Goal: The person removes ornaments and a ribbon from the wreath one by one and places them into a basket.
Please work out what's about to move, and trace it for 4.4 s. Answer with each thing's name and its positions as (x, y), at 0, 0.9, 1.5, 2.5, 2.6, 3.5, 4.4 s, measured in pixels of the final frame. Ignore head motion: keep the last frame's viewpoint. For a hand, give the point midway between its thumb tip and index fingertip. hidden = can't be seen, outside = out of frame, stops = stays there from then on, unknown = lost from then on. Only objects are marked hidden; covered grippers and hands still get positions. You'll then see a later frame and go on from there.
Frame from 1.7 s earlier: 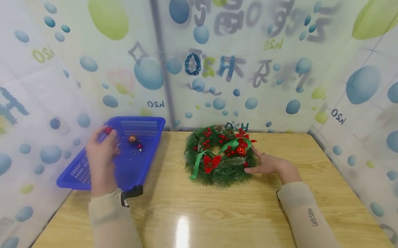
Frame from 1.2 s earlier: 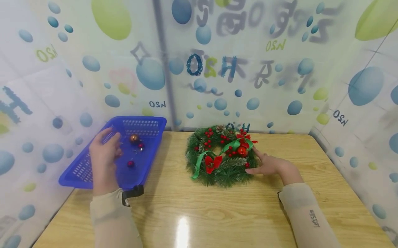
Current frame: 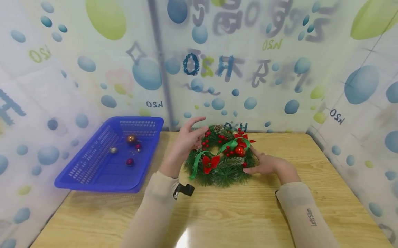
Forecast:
small gold ball ornament: hidden hidden hidden hidden hidden (230, 123) (209, 97)
left hand: (203, 121) (227, 116) (230, 122) (233, 135) (232, 135) (228, 121) (209, 95)

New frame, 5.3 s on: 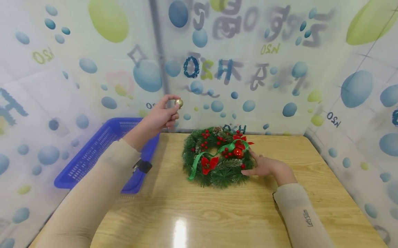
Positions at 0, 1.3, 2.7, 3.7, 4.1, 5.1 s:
small gold ball ornament: (179, 103) (122, 132) (132, 147) stops
left hand: (175, 100) (120, 133) (131, 124) (237, 136) (238, 143) (234, 153)

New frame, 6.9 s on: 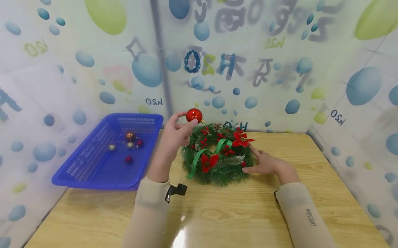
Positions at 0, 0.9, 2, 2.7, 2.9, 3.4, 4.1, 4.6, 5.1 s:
large shiny red ball ornament: (194, 116) (142, 111) (129, 132) (121, 139) (119, 141) (141, 165) stops
left hand: (190, 116) (137, 110) (123, 133) (115, 139) (114, 141) (118, 145) (136, 139) (193, 144) (198, 155)

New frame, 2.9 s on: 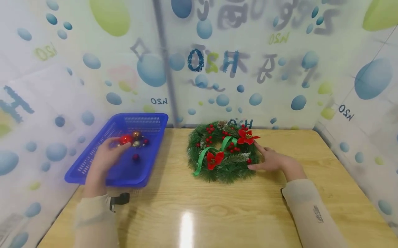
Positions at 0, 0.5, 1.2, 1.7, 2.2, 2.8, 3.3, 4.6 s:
large shiny red ball ornament: (126, 140) (147, 163) stops
green ribbon: (216, 149) (216, 149) (216, 149) (216, 149) (216, 149) (216, 150) (215, 149) (175, 131)
left hand: (121, 141) (125, 144) (142, 138) (197, 142) (203, 153) (202, 152) (200, 148) (140, 120)

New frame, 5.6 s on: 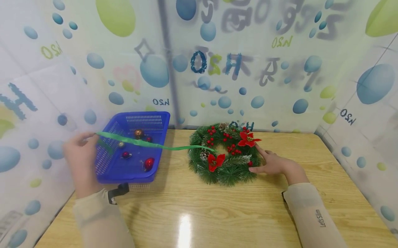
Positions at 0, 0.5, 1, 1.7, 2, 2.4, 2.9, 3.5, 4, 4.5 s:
green ribbon: (152, 145) (165, 153) (165, 153) (165, 153) (161, 151) (161, 152) (160, 152) (163, 149) (137, 157) (132, 161)
left hand: (94, 135) (110, 138) (173, 134) (202, 146) (200, 147) (199, 149) (197, 145) (160, 125) (117, 126) (107, 132)

